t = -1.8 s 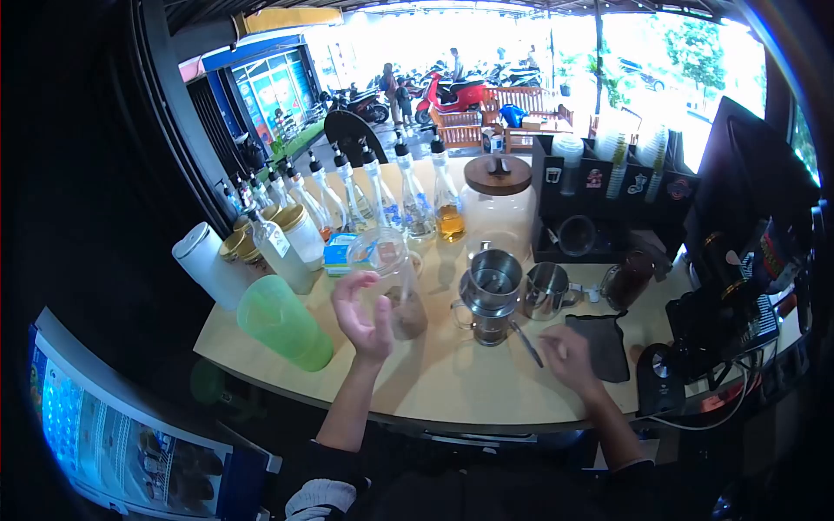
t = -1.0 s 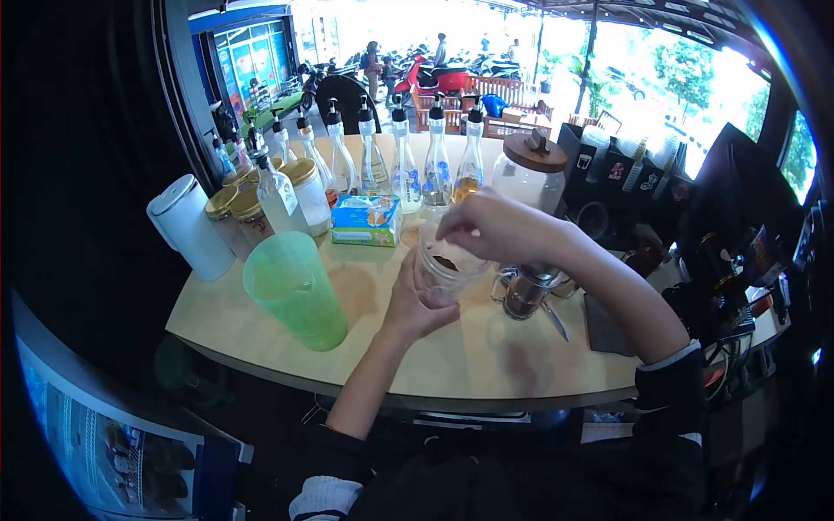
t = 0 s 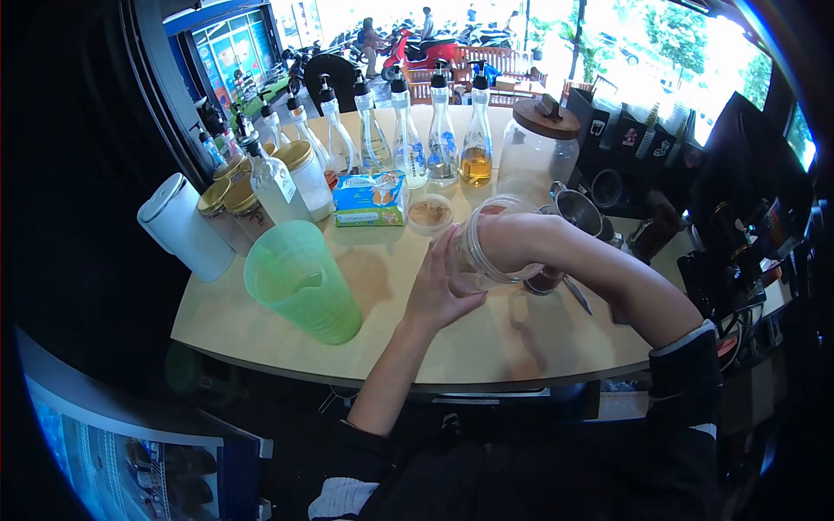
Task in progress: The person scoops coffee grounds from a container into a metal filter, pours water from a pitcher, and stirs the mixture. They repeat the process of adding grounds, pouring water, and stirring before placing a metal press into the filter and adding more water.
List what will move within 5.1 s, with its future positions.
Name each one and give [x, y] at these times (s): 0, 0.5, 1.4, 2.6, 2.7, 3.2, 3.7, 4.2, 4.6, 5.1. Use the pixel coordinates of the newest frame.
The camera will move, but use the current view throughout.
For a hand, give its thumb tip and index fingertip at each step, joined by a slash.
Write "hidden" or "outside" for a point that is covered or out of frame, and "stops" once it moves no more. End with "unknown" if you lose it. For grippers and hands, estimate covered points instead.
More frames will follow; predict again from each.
clear plastic coffee container: [482, 250] [485, 249] [475, 239] [439, 234] [438, 233] [436, 232] [442, 231] [453, 233] [446, 228] [445, 225]
white plastic spoon: hidden hidden [498, 228] [595, 211] [593, 211] [599, 210] [590, 229] [496, 201] [489, 212] [479, 224]
left hand: [483, 292]/[451, 221] [485, 292]/[451, 222] [485, 287]/[440, 217] [475, 276]/[421, 225] unknown
right hand: [491, 268]/[489, 264] [504, 261]/[488, 259] [536, 228]/[523, 221] [625, 216]/[621, 209] [624, 216]/[620, 208] [631, 222]/[629, 212] [630, 245]/[626, 230] [569, 221]/[560, 203] [489, 207]/[473, 198] [624, 191]/[620, 180]

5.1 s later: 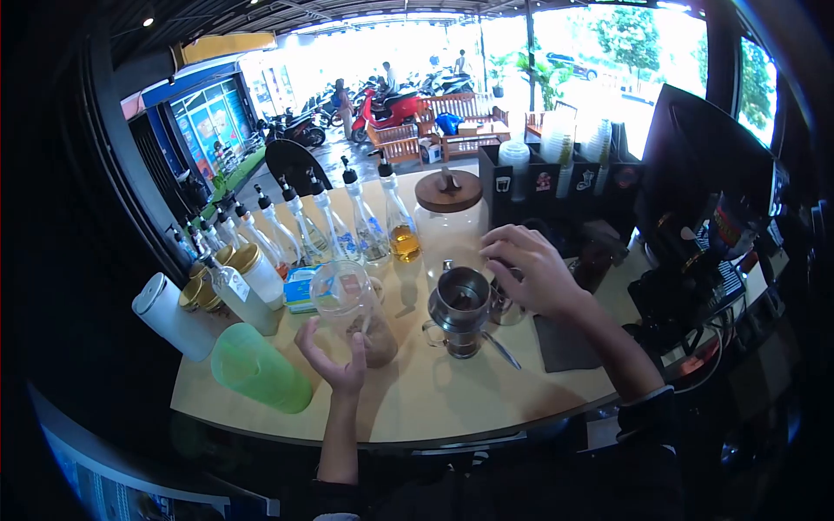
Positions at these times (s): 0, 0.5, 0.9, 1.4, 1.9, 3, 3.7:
small steel pitcher: [507, 303] [507, 303] [510, 295] [519, 262] [497, 251] stops
left hand: [362, 329]/[306, 313] [474, 312]/[431, 263] [473, 319]/[438, 280] stops
right hand: [495, 262]/[488, 253] [538, 287]/[537, 280] [532, 284]/[529, 292] [543, 237]/[544, 246] [503, 227]/[518, 228] [492, 233]/[513, 229] [500, 228]/[519, 223]

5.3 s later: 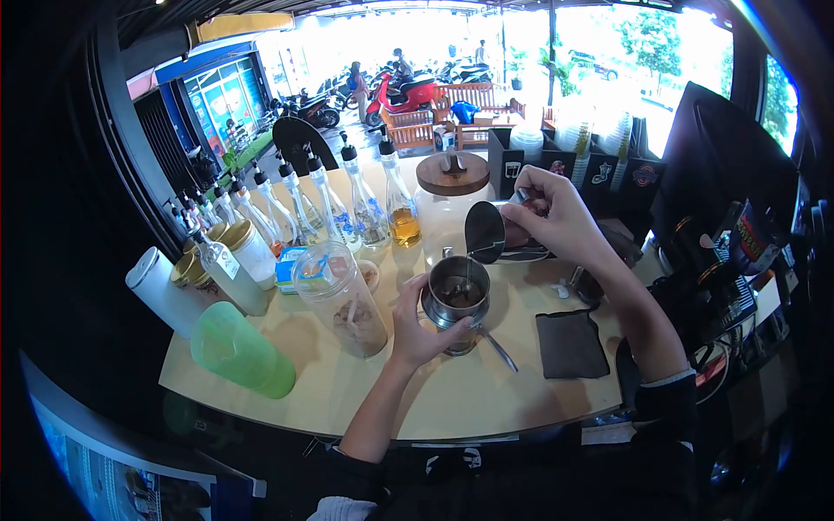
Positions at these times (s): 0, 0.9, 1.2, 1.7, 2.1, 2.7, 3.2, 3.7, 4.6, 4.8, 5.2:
small steel pitcher: [498, 233] [515, 284] [512, 285] [505, 304] stops
metal spoon: [499, 350] [499, 350] [499, 350] [495, 335] [492, 330] [524, 285] [475, 274] [460, 278] [456, 280] [466, 273] [462, 280]
left hand: [470, 318]/[434, 273] [468, 317]/[433, 273] [469, 316]/[433, 273] [469, 316]/[434, 274] [470, 317]/[434, 271] [482, 307]/[451, 258] [465, 311]/[447, 240] [460, 313]/[463, 237] [458, 319]/[458, 243] [463, 318]/[464, 245] [461, 318]/[464, 249]
right hand: [502, 208]/[526, 203] [531, 259]/[539, 266] [534, 265]/[538, 273] [502, 340]/[506, 330] [501, 342]/[499, 331] [554, 313]/[544, 284] [505, 303]/[493, 272] [505, 300]/[489, 271] [509, 301]/[483, 273] [509, 289]/[485, 259] [502, 291]/[487, 273]

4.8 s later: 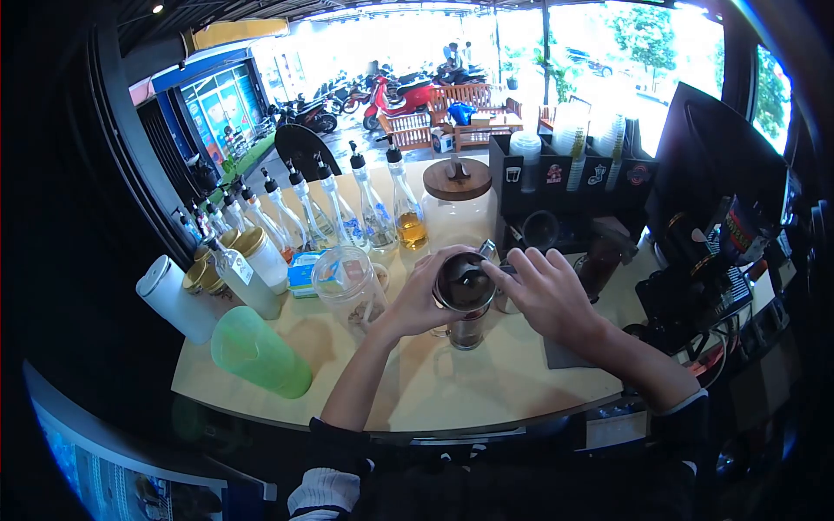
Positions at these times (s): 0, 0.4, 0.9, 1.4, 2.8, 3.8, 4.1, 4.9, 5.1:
metal spoon: [477, 271] [474, 277] [475, 270] [477, 264] [490, 256] [485, 263] [491, 258] [489, 267] [482, 270]
right hand: [514, 285]/[492, 259] [508, 287]/[494, 271] [511, 276]/[499, 275] [507, 268]/[496, 263] [513, 255]/[502, 251] [503, 257]/[493, 252] stops

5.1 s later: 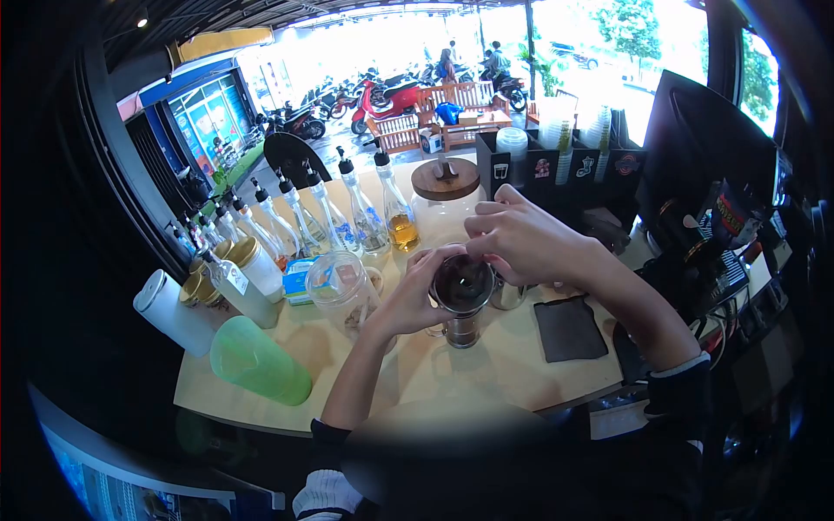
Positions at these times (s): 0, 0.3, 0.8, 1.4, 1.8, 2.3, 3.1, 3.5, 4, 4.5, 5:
left hand: [459, 314]/[464, 246] [461, 314]/[465, 247] [461, 313]/[465, 245] [464, 310]/[460, 244] [465, 306]/[457, 242] [465, 309]/[455, 243] [465, 312]/[462, 246] [460, 315]/[462, 247] [463, 311]/[460, 248] [472, 303]/[456, 247] [466, 307]/[457, 242]

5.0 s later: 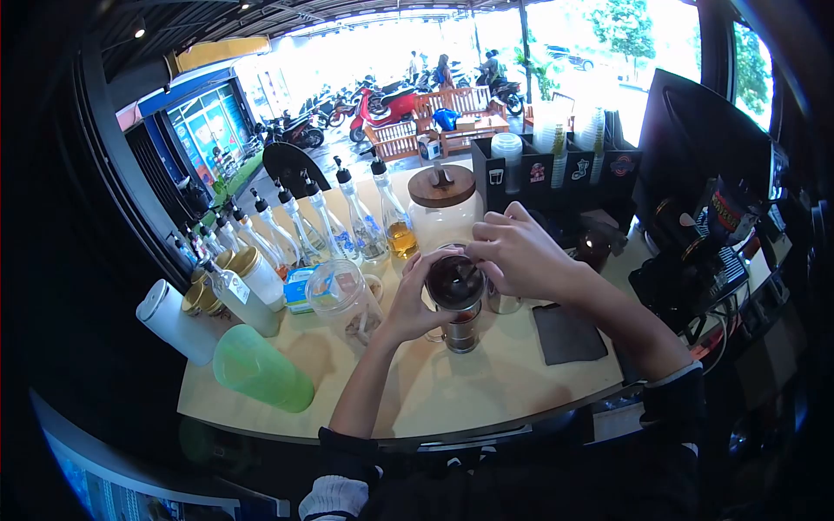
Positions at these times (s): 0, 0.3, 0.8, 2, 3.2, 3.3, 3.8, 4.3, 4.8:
metal spoon: [469, 274] [470, 266] [463, 267] [470, 272] [460, 265] [452, 266] [467, 271] [471, 268] [475, 276]
left hand: [463, 312]/[452, 248] [458, 309]/[451, 248] [463, 312]/[450, 247] [462, 312]/[454, 246] [466, 296]/[439, 243] [468, 296]/[440, 244] [468, 302]/[441, 244] [465, 309]/[445, 246] [466, 310]/[444, 249]

